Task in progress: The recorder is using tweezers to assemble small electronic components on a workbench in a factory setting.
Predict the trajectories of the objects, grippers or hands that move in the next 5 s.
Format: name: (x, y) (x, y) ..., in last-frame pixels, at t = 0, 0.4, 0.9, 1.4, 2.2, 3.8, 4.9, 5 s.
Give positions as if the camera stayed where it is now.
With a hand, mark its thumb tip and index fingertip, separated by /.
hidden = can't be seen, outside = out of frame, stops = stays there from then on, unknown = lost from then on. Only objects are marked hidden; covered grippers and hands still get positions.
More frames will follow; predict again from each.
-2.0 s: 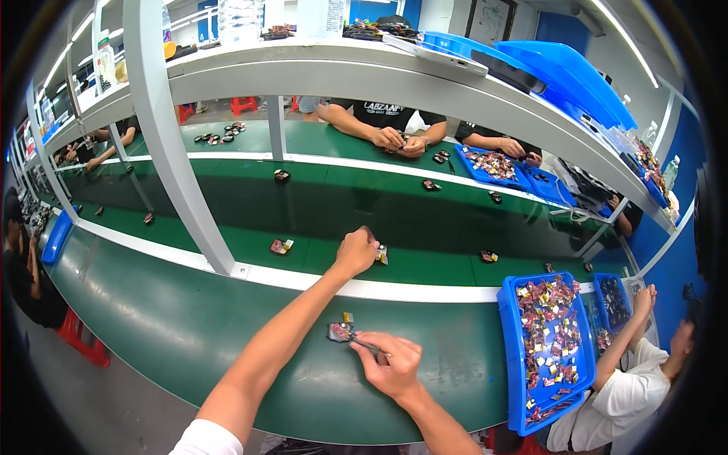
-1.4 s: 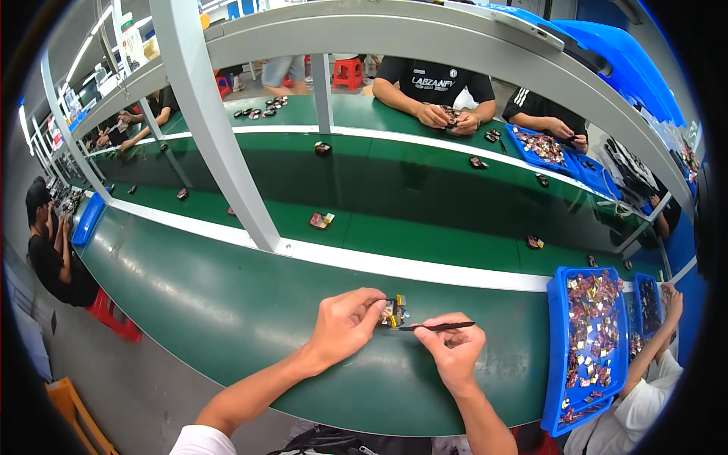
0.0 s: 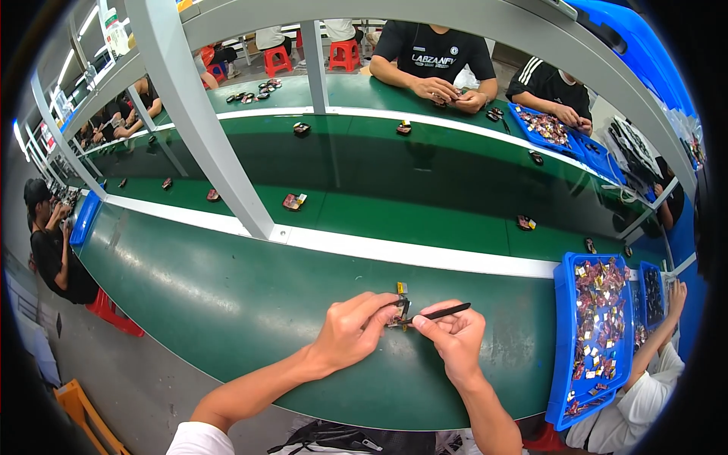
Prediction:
black tweezers: (439, 313) (443, 318) (446, 326) (446, 329) (442, 334) (444, 316) (444, 312) (447, 310)
small electronic module with battery: (399, 312) (400, 311) (404, 313) (407, 314) (406, 316) (379, 212) (338, 202) (338, 202)
small electronic module with battery: (402, 290) (402, 290) (402, 290) (402, 290) (402, 290) (402, 290) (374, 333) (367, 333)
left hand: (391, 308)/(396, 298) (393, 307)/(398, 300) (398, 310)/(403, 300) (397, 309)/(402, 300) (398, 310)/(404, 302) (377, 210)/(374, 207) (397, 298)/(383, 300) (393, 296)/(381, 299)
right hand: (418, 320)/(424, 312) (419, 320)/(427, 316) (419, 323)/(427, 320) (420, 327)/(428, 326) (419, 331)/(428, 329) (433, 312)/(441, 310) (434, 309)/(440, 305) (437, 309)/(444, 304)

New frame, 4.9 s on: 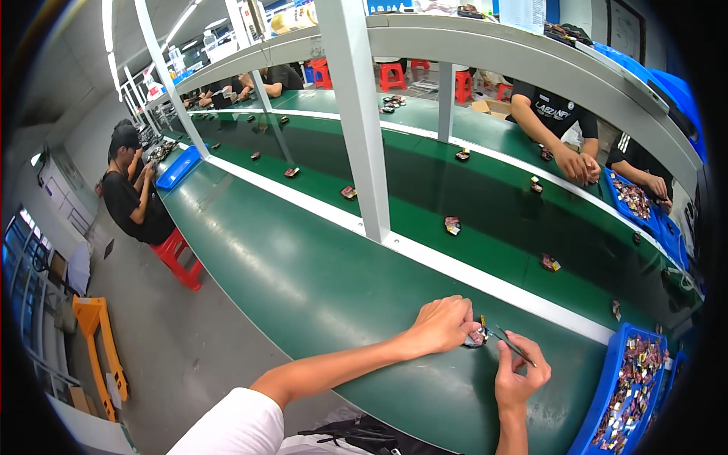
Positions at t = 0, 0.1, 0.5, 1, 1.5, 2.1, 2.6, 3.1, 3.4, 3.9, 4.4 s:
black tweezers: (513, 347) (515, 346) (517, 345) (516, 354) (520, 355) (527, 357) (545, 355) (546, 373) (550, 373) (553, 375) (554, 379)
small electronic module with battery: (475, 334) (474, 333) (470, 335) (482, 339) (492, 345) (500, 352) (516, 350) (524, 351) (528, 355) (531, 358) (530, 362)
left hand: (474, 325)/(460, 324) (471, 322)/(459, 322) (466, 325)/(468, 326) (478, 332)/(478, 329) (487, 339)/(489, 336) (492, 349)/(499, 345) (504, 348)/(512, 340) (513, 344)/(520, 341) (519, 348)/(525, 342) (522, 352)/(530, 345) (524, 354)/(532, 349)
right hand: (505, 342)/(512, 340) (508, 343)/(515, 340) (506, 348)/(516, 342) (501, 353)/(508, 350) (503, 357)/(511, 352) (510, 359)/(516, 355) (530, 359)/(535, 352) (528, 366)/(536, 365) (533, 366)/(540, 365) (537, 370)/(545, 368) (537, 375)/(547, 370)

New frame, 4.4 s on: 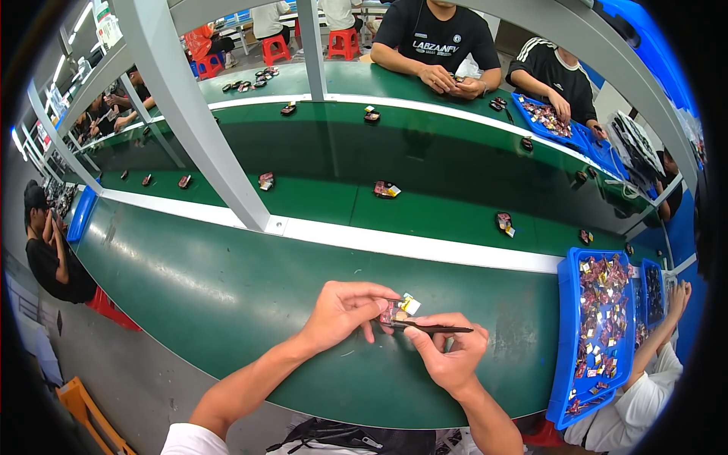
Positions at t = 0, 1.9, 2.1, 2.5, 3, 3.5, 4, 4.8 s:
black tweezers: (436, 329) (447, 349) (450, 336) (462, 318) (452, 321) (450, 319) (449, 320) (467, 312)
small electronic module with battery: (397, 312) (432, 316) (441, 296) (414, 195) (383, 187) stops
small electronic module with battery: (505, 223) (505, 223) (505, 223) (505, 223) (505, 223) (472, 239) (409, 303) (440, 310)
left hand: (385, 304)/(398, 295) (416, 308)/(421, 299) (419, 281)/(421, 274) (403, 191)/(402, 186) (456, 193)/(453, 188) (462, 220)/(456, 217) (403, 275)/(404, 274) (419, 301)/(420, 293)
right hand: (410, 327)/(420, 320) (428, 335)/(429, 338) (438, 321)/(441, 323) (452, 311)/(460, 312) (439, 314)/(445, 314) (439, 318)/(445, 316) (435, 321)/(443, 317) (450, 315)/(458, 309)

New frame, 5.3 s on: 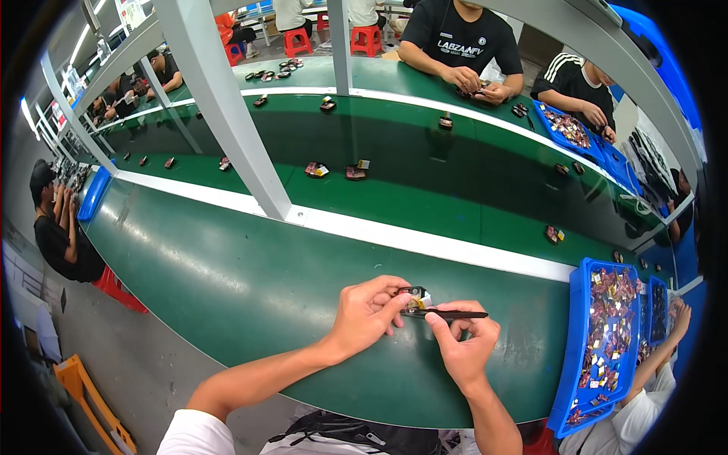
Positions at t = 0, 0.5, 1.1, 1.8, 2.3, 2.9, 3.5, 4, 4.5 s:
black tweezers: (450, 314) (457, 309) (467, 306) (472, 314) (469, 321) (470, 323) (466, 324) (467, 331) (456, 330)
small electronic module with battery: (413, 300) (422, 300) (430, 300) (437, 303) (438, 303) (440, 303) (438, 303) stops
left hand: (406, 297)/(408, 287) (412, 300)/(415, 288) (418, 301)/(422, 289) (423, 299)/(427, 294) (423, 298)/(428, 292) (425, 297)/(431, 291) (425, 297)/(430, 290) (430, 305)/(433, 294) (426, 300)/(427, 291)
right hand: (432, 313)/(441, 308) (436, 313)/(445, 307) (446, 310)/(452, 304) (448, 313)/(456, 309) (444, 316)/(452, 315) (445, 318)/(453, 317) (444, 320)/(452, 315) (443, 322)/(448, 323) (440, 323)/(444, 323)

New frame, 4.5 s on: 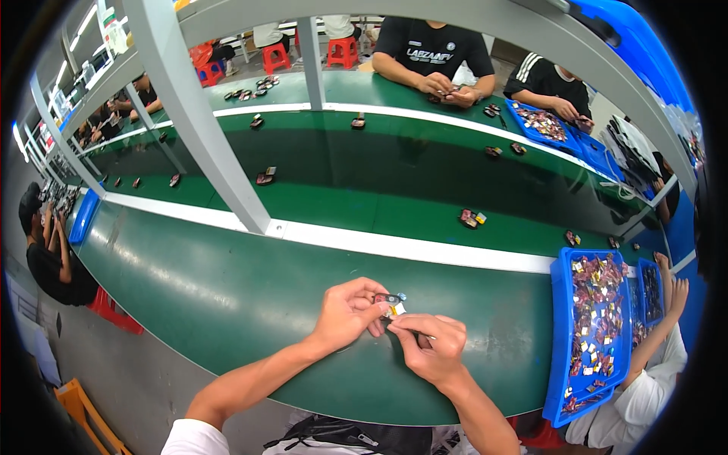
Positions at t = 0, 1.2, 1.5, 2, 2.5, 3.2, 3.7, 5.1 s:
black tweezers: (415, 331) (407, 322) (411, 318) (435, 303) (429, 309) (430, 306) (433, 310) (423, 322)
small electronic module with battery: (390, 306) (321, 192) stops
small electronic module with battery: (471, 217) (451, 216) (419, 256) (387, 299) (386, 301) (389, 303) stops
left hand: (386, 302)/(387, 293) (443, 208)/(434, 206) (407, 242)/(404, 244) (379, 288)/(379, 283) (380, 297)/(381, 289) (382, 304)/(384, 294) (381, 299)/(389, 297) (377, 299)/(383, 296)
right hand: (399, 324)/(401, 324) (397, 318)/(403, 316) (397, 316)/(406, 312) (414, 306)/(422, 301) (407, 311)/(415, 306) (410, 309)/(414, 304) (408, 314)/(414, 307) (400, 320)/(408, 314)

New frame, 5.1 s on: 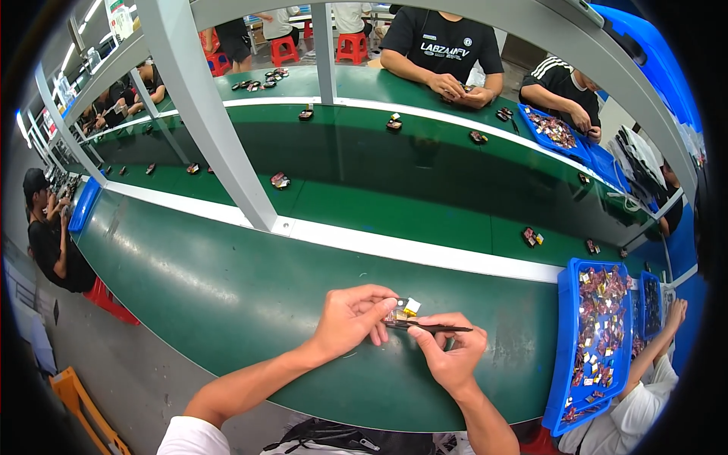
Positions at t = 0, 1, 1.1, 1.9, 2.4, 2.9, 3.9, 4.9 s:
black tweezers: (437, 328) (418, 349) (418, 350) (425, 323) (422, 325) (426, 320) (442, 314) (452, 309)
small electronic module with battery: (402, 313) (400, 318) (399, 318) (339, 182) (318, 188) stops
small electronic module with battery: (532, 237) (532, 237) (532, 237) (532, 237) (517, 236) (493, 258) (408, 306) (410, 307)
left hand: (391, 303)/(396, 299) (398, 311)/(400, 304) (397, 312)/(398, 304) (342, 171)/(333, 172) (495, 224)/(488, 218) (452, 237)/(443, 234) (399, 301)/(401, 293) (401, 303)/(405, 295)
right hand: (414, 326)/(423, 319) (408, 336)/(405, 338) (407, 337)/(404, 339) (411, 318)/(418, 316) (411, 319)/(417, 315) (411, 318)/(419, 313) (422, 314)/(430, 309) (432, 312)/(438, 305)

